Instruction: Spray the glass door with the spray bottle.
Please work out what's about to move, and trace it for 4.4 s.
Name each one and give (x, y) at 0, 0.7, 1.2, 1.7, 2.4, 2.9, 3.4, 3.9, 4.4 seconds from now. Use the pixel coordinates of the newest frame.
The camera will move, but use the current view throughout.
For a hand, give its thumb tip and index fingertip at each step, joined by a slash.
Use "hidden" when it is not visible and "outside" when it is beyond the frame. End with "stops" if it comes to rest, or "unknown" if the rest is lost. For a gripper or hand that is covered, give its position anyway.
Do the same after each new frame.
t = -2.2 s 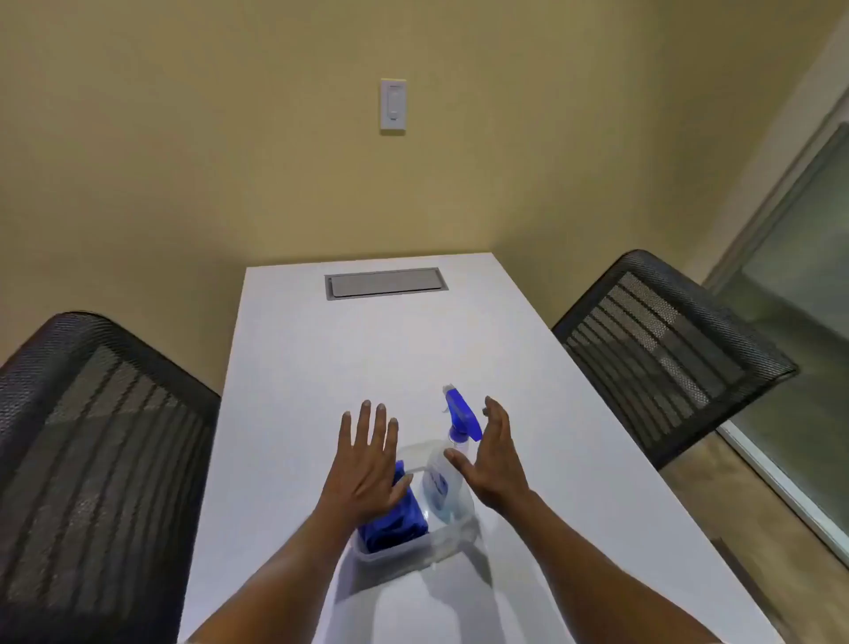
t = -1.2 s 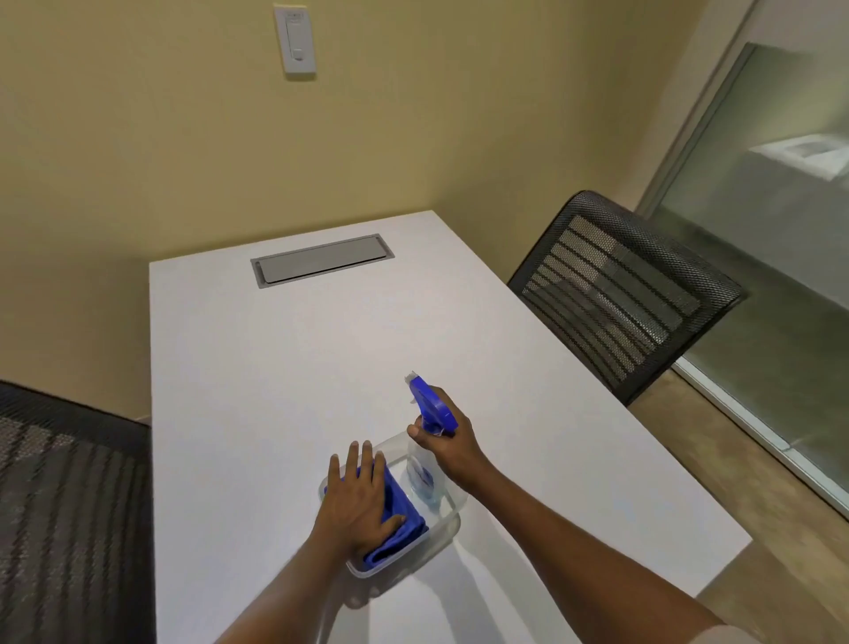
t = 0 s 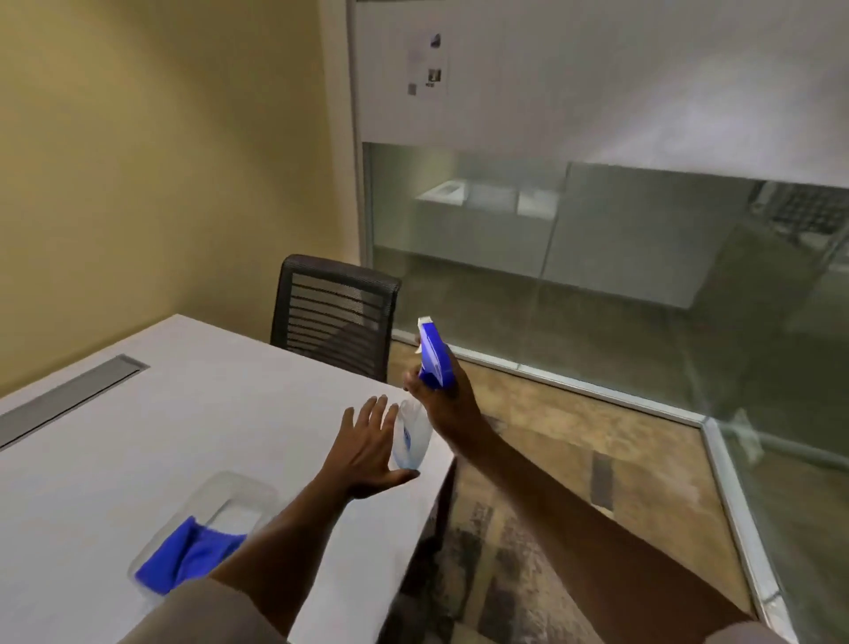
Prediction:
clear spray bottle with blue trigger: (417, 412) outside hidden hidden hidden hidden hidden hidden hidden
left hand: (425, 465)/(398, 402) outside unknown
right hand: (400, 376)/(417, 359) outside unknown

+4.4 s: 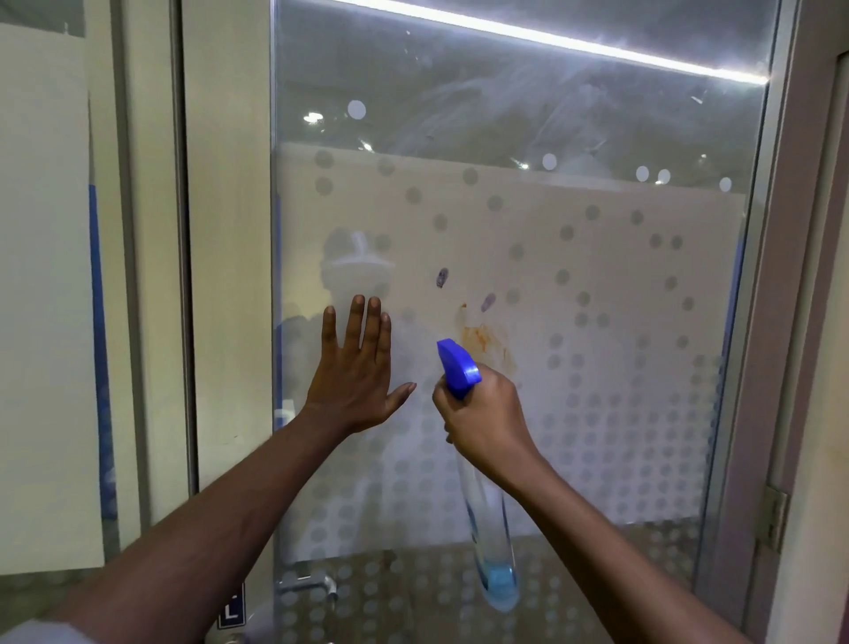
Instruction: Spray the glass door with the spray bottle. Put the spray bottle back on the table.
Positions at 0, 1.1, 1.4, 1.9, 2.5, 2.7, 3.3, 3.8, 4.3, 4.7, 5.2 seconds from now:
clear spray bottle with blue trigger: (482, 491) (477, 433) (489, 456) (490, 493) (275, 609) outside hidden hidden hidden hidden hidden
left hand: (415, 378)/(380, 306) (413, 376)/(377, 310) (413, 378)/(379, 309) (403, 414)/(375, 345) (153, 585)/(118, 494) outside unknown
right hand: (439, 385)/(449, 396) (460, 325)/(466, 337) (475, 349)/(480, 363) (476, 404)/(482, 403) (236, 488)/(245, 502) outside unknown

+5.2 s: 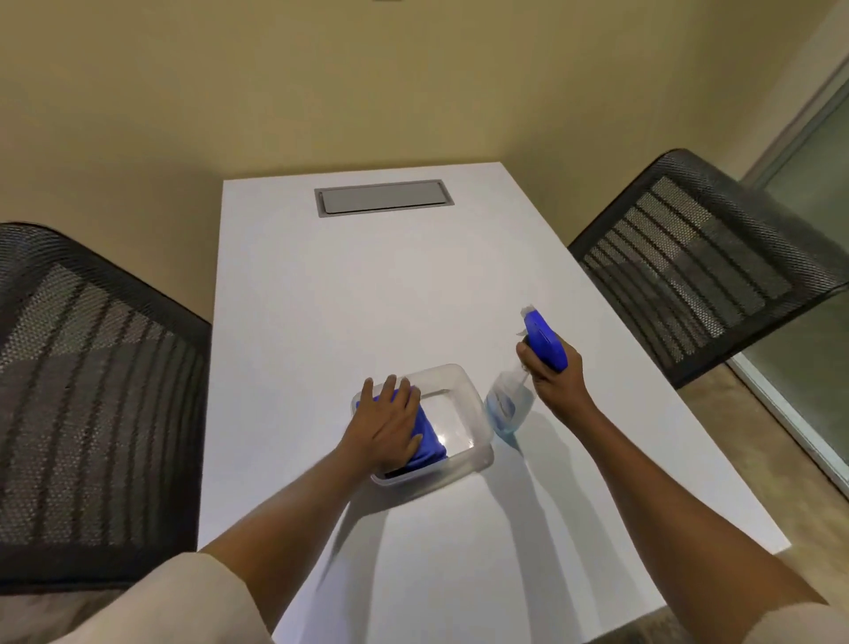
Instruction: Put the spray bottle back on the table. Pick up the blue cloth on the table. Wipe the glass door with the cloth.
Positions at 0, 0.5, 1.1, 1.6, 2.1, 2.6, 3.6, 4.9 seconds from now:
blue cloth: (414, 438) (414, 438) (414, 438) (403, 434) (407, 414) (490, 431) hidden hidden
left hand: (420, 432)/(410, 387) (408, 439)/(395, 397) (384, 430)/(384, 404) (370, 444)/(377, 421) (404, 398)/(386, 378) (461, 366)/(459, 336) unknown
right hand: (519, 349)/(522, 346) (514, 352)/(525, 347) (449, 414)/(467, 405) (398, 440)/(416, 423) (410, 412)/(412, 402) (487, 428)/(481, 399) unknown

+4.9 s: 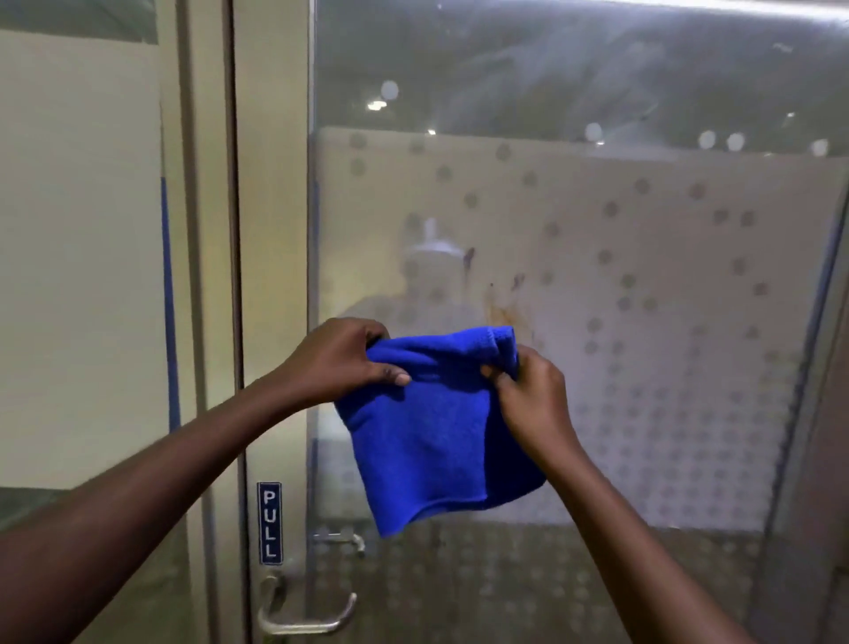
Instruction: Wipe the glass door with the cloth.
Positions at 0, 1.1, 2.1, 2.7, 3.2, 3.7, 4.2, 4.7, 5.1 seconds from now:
blue cloth: (438, 425) (504, 259) (488, 464) (563, 342) (486, 335) (530, 439) (591, 345) (491, 348) (592, 411)
left hand: (411, 380)/(379, 367) (442, 222)/(411, 172) (431, 335)/(402, 267) (429, 340)/(404, 273) (424, 340)/(384, 270) (422, 335)/(388, 269) (427, 336)/(387, 269) stops
right hand: (491, 367)/(491, 374) (450, 222)/(498, 176) (435, 449)/(463, 393) (530, 297)/(590, 270) (438, 311)/(480, 260) (475, 423)/(507, 366) (551, 302)/(610, 267) (435, 331)/(472, 273) (536, 391)/(583, 334)

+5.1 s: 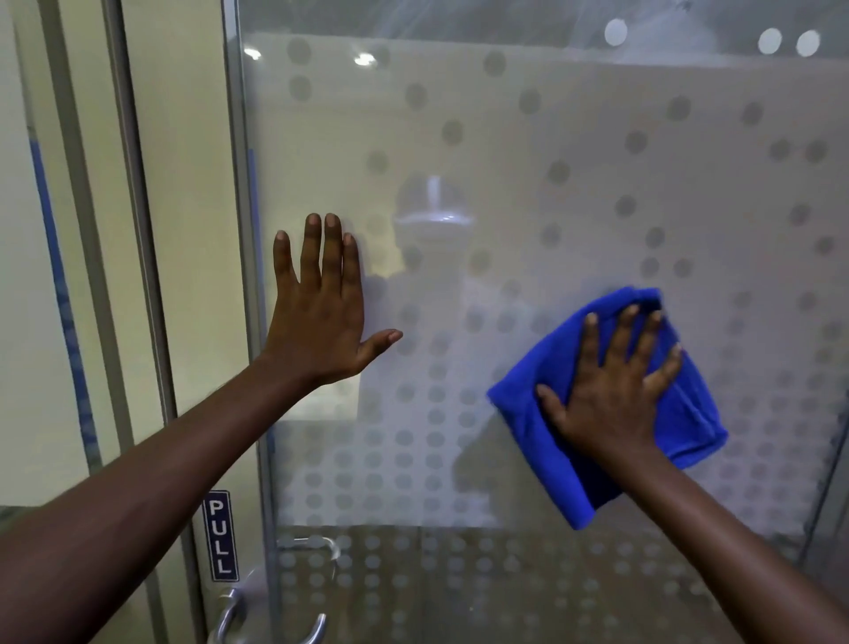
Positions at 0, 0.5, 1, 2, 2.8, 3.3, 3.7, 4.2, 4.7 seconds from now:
blue cloth: (608, 402) (490, 293) (551, 498) (521, 415) (534, 495) (543, 502) (452, 556) outside hidden
left hand: (401, 315)/(340, 227) (392, 311)/(346, 230) (391, 306)/(349, 229) (400, 313)/(354, 231) (461, 459)/(446, 401) (509, 454)/(484, 444) (426, 488)/(422, 505) outside unknown
right hand: (538, 378)/(598, 306) (430, 257)/(497, 193) (498, 462)/(557, 407) (474, 378)/(540, 330) (471, 479)/(507, 414) (524, 471)/(527, 421) (441, 493)/(456, 436) (95, 636)/outside unknown

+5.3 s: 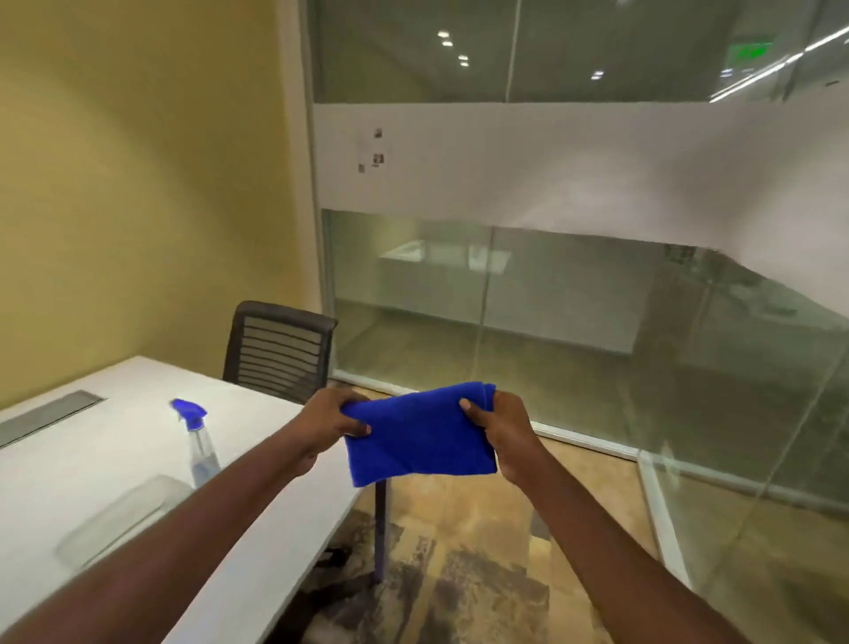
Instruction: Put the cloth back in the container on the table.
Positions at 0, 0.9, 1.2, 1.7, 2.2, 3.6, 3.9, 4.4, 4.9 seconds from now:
blue cloth: (419, 433) (154, 481) (121, 480) (98, 481) (105, 525) (116, 557) (125, 552) stops
left hand: (370, 441)/(370, 413) (140, 485)/(132, 454) (124, 452)/(120, 440) (89, 444)/(83, 446) (70, 498)/(71, 508) (114, 556)/(107, 560) (127, 538)/(106, 549) (156, 526)/(111, 529) (141, 532)/(90, 547)
right hand: (458, 402)/(457, 404) (117, 429)/(145, 435) (63, 434)/(101, 426) (101, 447)/(94, 472) (96, 493)/(93, 504) (121, 557)/(121, 555) (138, 514)/(139, 516) (186, 465)/(217, 437) (188, 449)/(200, 436)

